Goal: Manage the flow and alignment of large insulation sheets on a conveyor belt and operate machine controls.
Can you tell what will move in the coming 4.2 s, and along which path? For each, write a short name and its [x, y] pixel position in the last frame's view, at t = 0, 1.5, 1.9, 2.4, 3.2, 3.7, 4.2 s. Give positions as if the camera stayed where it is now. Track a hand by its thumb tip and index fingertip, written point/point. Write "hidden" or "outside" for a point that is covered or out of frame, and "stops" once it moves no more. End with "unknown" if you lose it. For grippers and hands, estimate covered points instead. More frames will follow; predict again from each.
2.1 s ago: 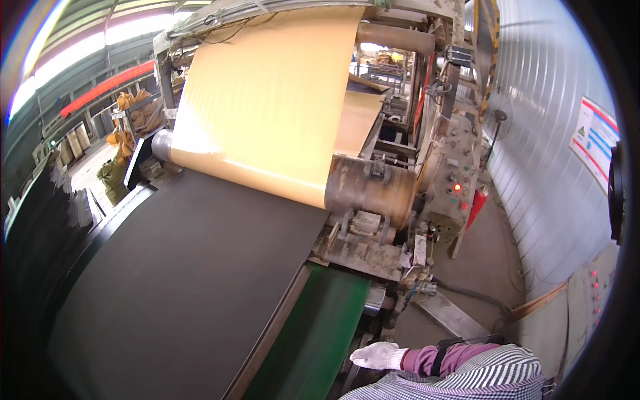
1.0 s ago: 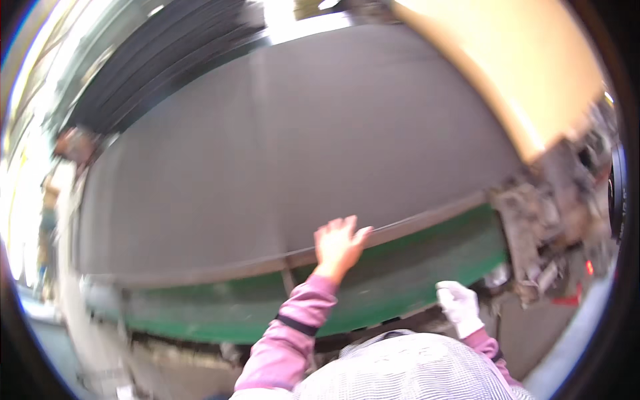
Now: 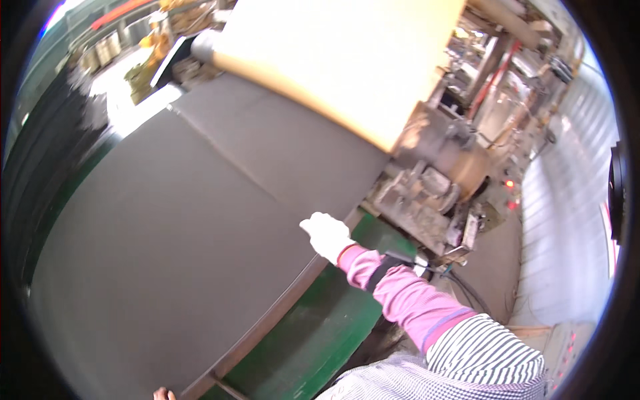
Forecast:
large dark grey insulation sheet: [160, 250] [204, 208] [200, 213] [207, 210] [219, 205] [268, 157] [268, 157]
large dark grey insulation sheet: hidden hidden [83, 385] [83, 385] [83, 385] [107, 320] [148, 264]
left hand: [169, 392]/[163, 388] [196, 354]/[191, 351] [185, 368]/[181, 363] [219, 345]/[214, 334] [252, 321]/[236, 321] [180, 375]/[161, 377] [170, 393]/[168, 393]
right hand: [310, 235]/[306, 225] outside outside outside [330, 327]/[321, 322] [268, 298]/[260, 284] [323, 226]/[313, 220]

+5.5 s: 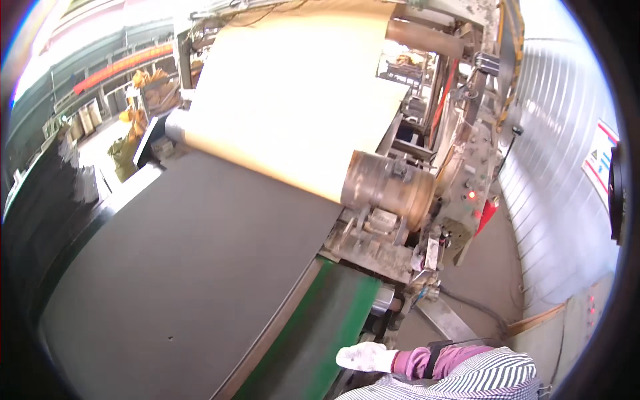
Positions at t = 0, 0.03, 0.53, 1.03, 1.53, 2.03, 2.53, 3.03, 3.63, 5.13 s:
large dark grey insulation sheet: [175, 285] [179, 282] [155, 304] [139, 316] [136, 316] [136, 316] [136, 316] [136, 316] hidden hidden
large dark grey insulation sheet: hidden hidden hidden hidden hidden [100, 372] [101, 386] [159, 293] [188, 273] [195, 277]
left hand: outside outside [245, 368]/[240, 371] [212, 398]/[195, 391] [223, 369]/[212, 367] outside outside outside [250, 352]/[235, 346] [214, 386]/[204, 385]
right hand: [342, 366]/[342, 361] [343, 366]/[343, 361] [344, 373]/[344, 368] [341, 356]/[340, 351] [320, 345]/[312, 341] [224, 371]/[212, 359] [276, 303]/[258, 298] [278, 302]/[273, 293] [293, 332]/[282, 325] [345, 370]/[343, 363]

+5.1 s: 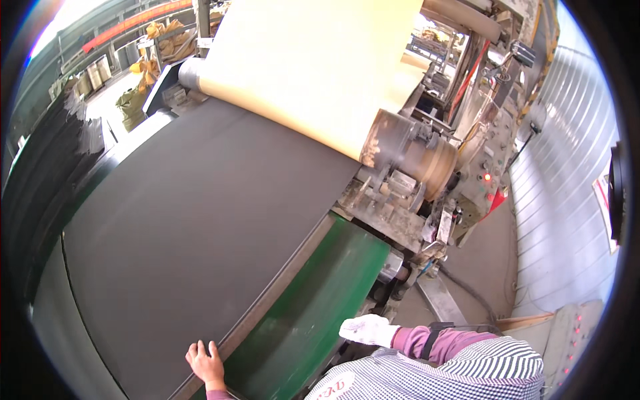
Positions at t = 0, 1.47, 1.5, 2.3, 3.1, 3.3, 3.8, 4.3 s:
large dark grey insulation sheet: [200, 225] [216, 182] [216, 182] hidden hidden hidden hidden hidden
large dark grey insulation sheet: [65, 335] [103, 328] [102, 333] [180, 242] [190, 238] [199, 229] [185, 233] [206, 230]
left hand: [209, 345]/[198, 343] [178, 378]/[181, 381] [170, 378]/[174, 383] [215, 356]/[208, 351] [191, 359]/[185, 355] [207, 344]/[204, 338] [202, 364]/[198, 361] [188, 368]/[188, 370]
right hand: [344, 336]/[342, 329] [275, 268]/[260, 255] [281, 260]/[265, 248] [326, 290]/[319, 282] unknown

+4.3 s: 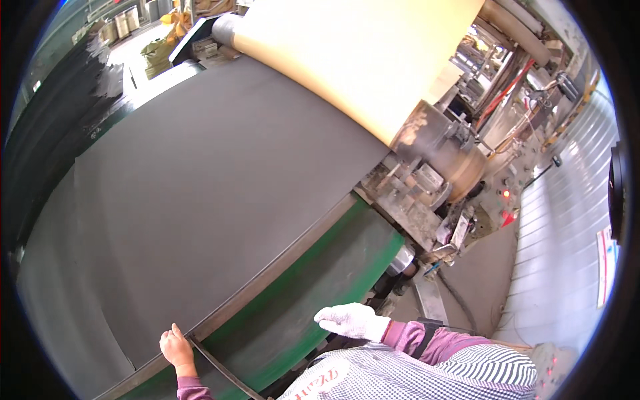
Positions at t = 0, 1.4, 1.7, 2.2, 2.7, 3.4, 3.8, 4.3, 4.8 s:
large dark grey insulation sheet: [220, 185] [257, 132] [257, 132] [257, 132] hidden hidden hidden hidden hidden
large dark grey insulation sheet: [65, 295] [79, 286] [136, 220] [218, 169] [210, 174] [180, 199] [192, 190] [240, 170] [310, 105]
left hand: [175, 328]/[174, 329] [152, 351]/[145, 349] [176, 344]/[168, 337] [234, 289]/[222, 279] [180, 310]/[181, 316] [207, 302]/[199, 298] [197, 313]/[194, 310] [171, 318]/[172, 324] [236, 278]/[225, 277]
right hand: [320, 325]/[317, 319] [301, 224]/[290, 210] [324, 198]/[318, 189] [346, 265]/[341, 251] [335, 286]/[330, 276] [349, 325]/[351, 319] [361, 319]/[362, 317] [362, 311]/[362, 308] [313, 277]/[307, 268]

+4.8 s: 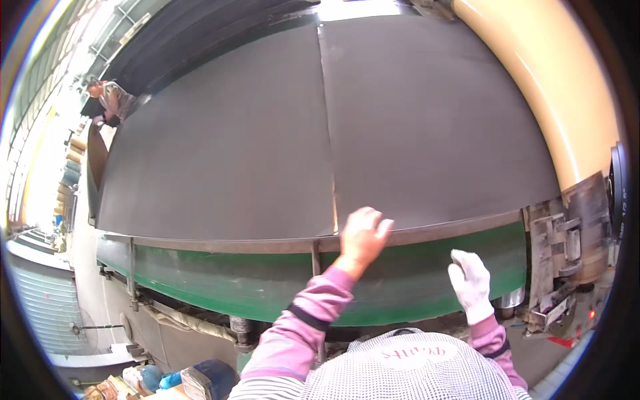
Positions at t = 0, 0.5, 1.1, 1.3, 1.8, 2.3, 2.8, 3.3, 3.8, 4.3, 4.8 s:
large dark grey insulation sheet: [220, 140] [289, 131] [389, 105] [382, 112] [425, 111] [401, 112] [419, 120] [417, 115] [405, 117] [441, 114] [441, 114]
large dark grey insulation sheet: hidden hidden hidden hidden hidden hidden [181, 130] [181, 130] [181, 130] [225, 133] [336, 113]
left hand: [388, 222]/[378, 215] [212, 229]/[203, 228] [261, 234]/[261, 227] [290, 238]/[293, 227] [392, 229]/[385, 214] [289, 232]/[285, 230] [366, 233]/[357, 227] [285, 233]/[278, 228] [401, 232]/[385, 222] [231, 233]/[215, 228] [273, 231]/[271, 225]
right hand: [454, 267]/[456, 255] [426, 215]/[430, 206] [506, 194]/[505, 188] [505, 205]/[505, 194] [449, 284]/[450, 272] [436, 296]/[435, 287] [424, 305]/[423, 298] [428, 304]/[431, 296] [440, 297]/[439, 292] [416, 218]/[416, 201] [446, 208]/[451, 193]

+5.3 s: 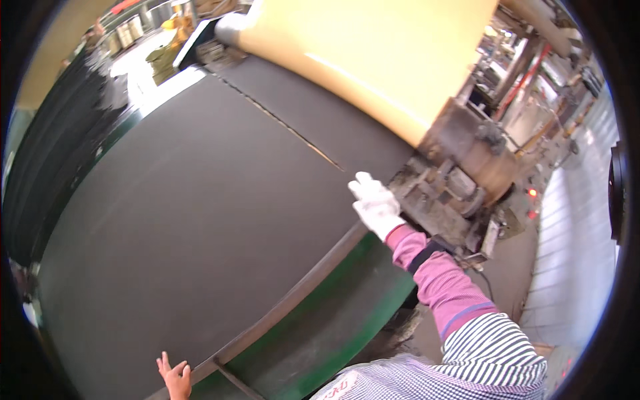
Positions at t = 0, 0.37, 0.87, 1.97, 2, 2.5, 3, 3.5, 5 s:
large dark grey insulation sheet: [185, 225] [212, 207] [215, 209] [226, 196] [227, 195] [243, 180] [232, 197] [232, 197] hidden
large dark grey insulation sheet: hidden hidden hidden [67, 313] [67, 313] [67, 313] [67, 313] [125, 276] [193, 225]
left hand: [185, 370]/[180, 362] [234, 345]/[226, 333] [201, 335]/[200, 336] [219, 344]/[210, 338] [222, 340]/[214, 334] [208, 348]/[196, 334] [182, 348]/[165, 345] [188, 351]/[177, 350] [186, 350]/[186, 356]
right hand: [359, 206]/[355, 189] [365, 280]/[362, 264] [351, 320]/[344, 309] [360, 328]/[359, 322] [359, 329]/[358, 323] [365, 327]/[363, 321] [328, 294]/[319, 287] [287, 275]/[280, 256] [378, 331]/[375, 330]

